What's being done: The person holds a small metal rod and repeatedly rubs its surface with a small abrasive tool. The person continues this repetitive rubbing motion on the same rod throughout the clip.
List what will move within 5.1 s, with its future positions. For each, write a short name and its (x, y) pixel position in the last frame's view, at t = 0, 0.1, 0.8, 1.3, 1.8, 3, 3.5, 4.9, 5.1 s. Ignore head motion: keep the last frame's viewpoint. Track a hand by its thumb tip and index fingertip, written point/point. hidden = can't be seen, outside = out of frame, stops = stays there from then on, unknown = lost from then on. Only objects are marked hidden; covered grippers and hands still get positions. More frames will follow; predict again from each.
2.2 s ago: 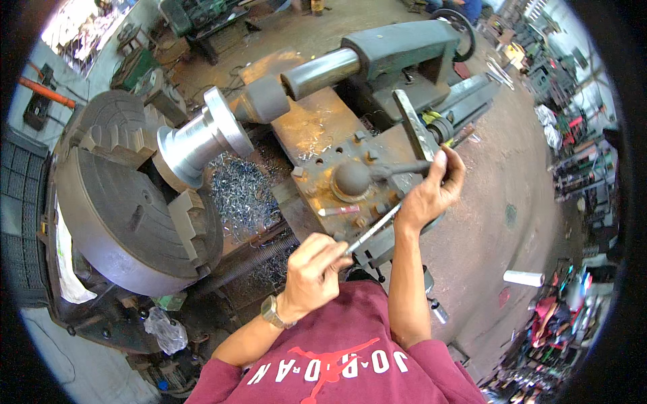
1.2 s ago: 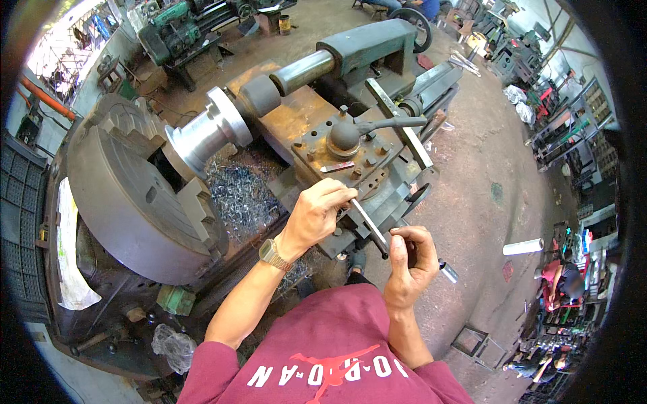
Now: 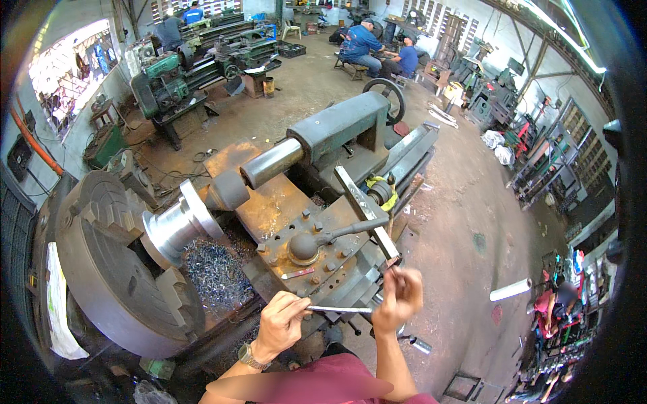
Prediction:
thin metal rod: (340, 309) (336, 297) (328, 297) (320, 283) (325, 281) (320, 327) (305, 330) (319, 289) (317, 286)
left hand: (303, 310)/(308, 301) (303, 311)/(306, 302) (294, 311)/(296, 303) (299, 308)/(296, 299) (303, 302)/(300, 295) (297, 300)/(308, 297) (298, 301)/(307, 299) (301, 310)/(297, 304) (293, 305)/(292, 300)
right hand: (387, 273)/(392, 272) (378, 253)/(382, 251) (372, 244)/(372, 237) (380, 222)/(373, 220) (348, 240)/(349, 244) (327, 358)/(335, 346) (294, 353)/(299, 350) (350, 231)/(349, 226) (335, 247)/(337, 239)

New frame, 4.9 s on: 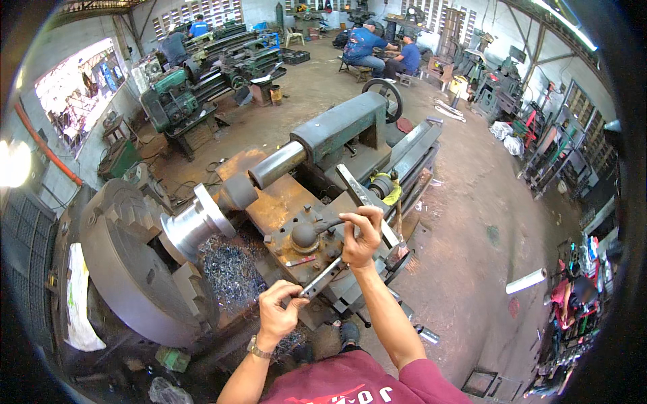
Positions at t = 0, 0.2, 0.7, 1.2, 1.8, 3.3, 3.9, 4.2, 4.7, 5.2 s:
thin metal rod: (321, 276) (319, 273) (329, 294) (324, 303) (342, 284) (322, 314) (337, 276) (322, 262) (333, 293) (298, 327)
left hand: (306, 298)/(302, 291) (298, 293)/(297, 288) (304, 285)/(308, 279) (300, 286)/(307, 281) (317, 294)/(310, 287) (297, 291)/(307, 286) (306, 290)/(304, 283) (307, 288)/(304, 285) (301, 287)/(301, 282) (293, 290)/(304, 288)
right hand: (348, 221)/(345, 216) (334, 235)/(335, 228) (351, 313)/(351, 300) (346, 323)/(344, 320) (403, 245)/(405, 240) (339, 347)/(334, 329) (377, 263)/(371, 259) (344, 229)/(346, 234) (366, 301)/(374, 295) (309, 377)/(310, 368)

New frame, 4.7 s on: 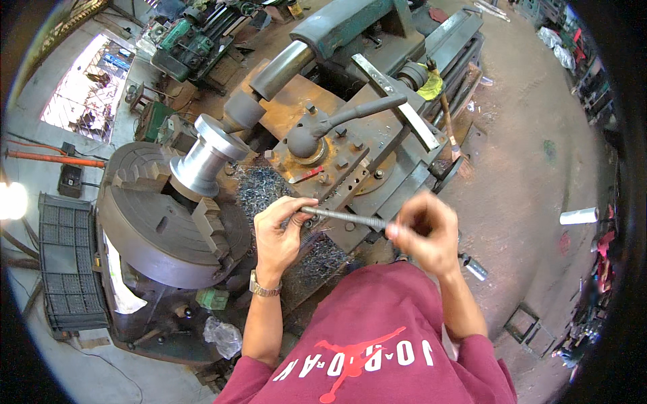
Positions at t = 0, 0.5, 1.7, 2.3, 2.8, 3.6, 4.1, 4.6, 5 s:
thin metal rod: (346, 216) (307, 259) (337, 240) (313, 250) (331, 248) (346, 193) (352, 183) (336, 197) (326, 237)
left hand: (311, 209)/(312, 203) (304, 214)/(315, 209) (306, 211)/(309, 205) (306, 207)/(313, 203) (314, 210)/(317, 206) (325, 214)/(319, 210) (325, 209)/(322, 204) (315, 208)/(316, 200) (315, 210)/(323, 204)
right hand: (384, 230)/(398, 220) (318, 321)/(319, 311) (367, 269)/(372, 255) (322, 306)/(325, 298) (345, 300)/(348, 290) (399, 141)/(393, 140) (389, 144)/(376, 141) (380, 192)/(376, 178) (345, 292)/(331, 284)

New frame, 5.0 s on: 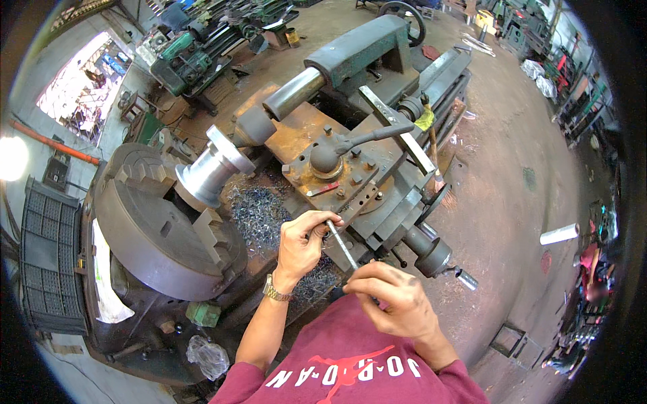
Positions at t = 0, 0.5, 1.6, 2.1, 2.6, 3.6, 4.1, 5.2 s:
thin metal rod: (343, 245) (366, 234) (352, 235) (347, 245) (332, 249) (351, 190) (342, 239) (326, 265)
left hand: (328, 222)/(336, 216) (330, 226)/(337, 216) (332, 220)/(338, 214) (335, 220)/(341, 219) (327, 221)/(338, 221) (334, 223)/(336, 217) (323, 226)/(331, 222) (331, 261)/(335, 244)
right hand: (362, 294)/(352, 286) (408, 222)/(406, 216) (373, 251)/(373, 236) (364, 287)/(362, 276) (308, 318)/(298, 310) (383, 141)/(381, 118) (351, 272)/(355, 263) (320, 328)/(342, 321)

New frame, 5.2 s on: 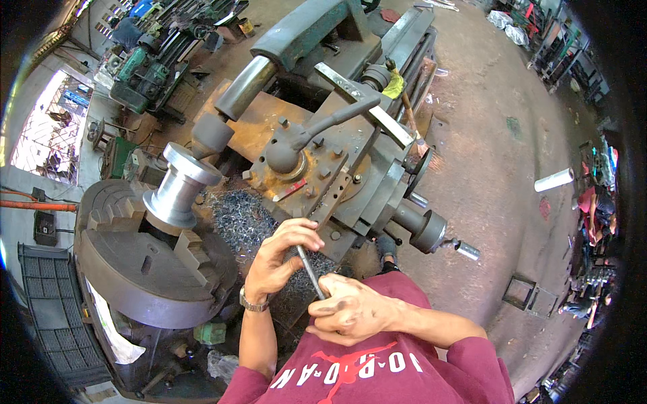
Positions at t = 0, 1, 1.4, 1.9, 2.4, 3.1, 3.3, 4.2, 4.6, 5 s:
thin metal rod: (310, 272) (330, 239) (338, 229) (311, 212) (317, 213) (341, 220) (336, 229) (357, 193) (343, 183) (340, 194)
left hand: (315, 267)/(315, 247) (348, 234)/(310, 241) (339, 226)/(306, 239) (315, 202)/(301, 224) (299, 236)/(297, 221) (302, 226)/(314, 210) (303, 226)/(316, 214) (324, 222)/(319, 212) (325, 222)/(314, 218) (313, 221)/(311, 213)
right hand: (318, 336)/(339, 326) (391, 247)/(385, 241) (373, 182)/(374, 174) (332, 120)/(331, 115) (332, 201)/(327, 189) (368, 239)/(360, 218) (368, 252)/(359, 235) (415, 113)/(406, 110) (379, 95)/(377, 94) (367, 174)/(369, 169)

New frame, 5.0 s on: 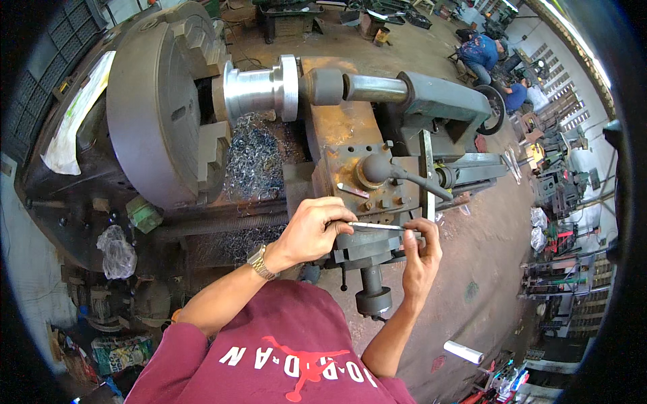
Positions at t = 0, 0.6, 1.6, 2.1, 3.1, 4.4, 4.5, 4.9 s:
thin metal rod: (380, 226) (358, 249) (360, 257) (367, 237) (367, 227) (364, 251) (371, 244) (375, 231)
left hand: (345, 224)/(351, 218) (331, 224)/(350, 223) (327, 231)/(345, 229) (340, 235)/(344, 227) (336, 229)/(336, 225) (335, 219)/(347, 217) (336, 219)/(347, 218) (355, 234)/(346, 224)
right hand: (407, 232)/(408, 229) (364, 284)/(375, 271) (407, 264)/(409, 260) (418, 229)/(417, 221) (443, 207)/(444, 198) (402, 256)/(406, 255) (422, 246)/(424, 244) (441, 220)/(443, 217)

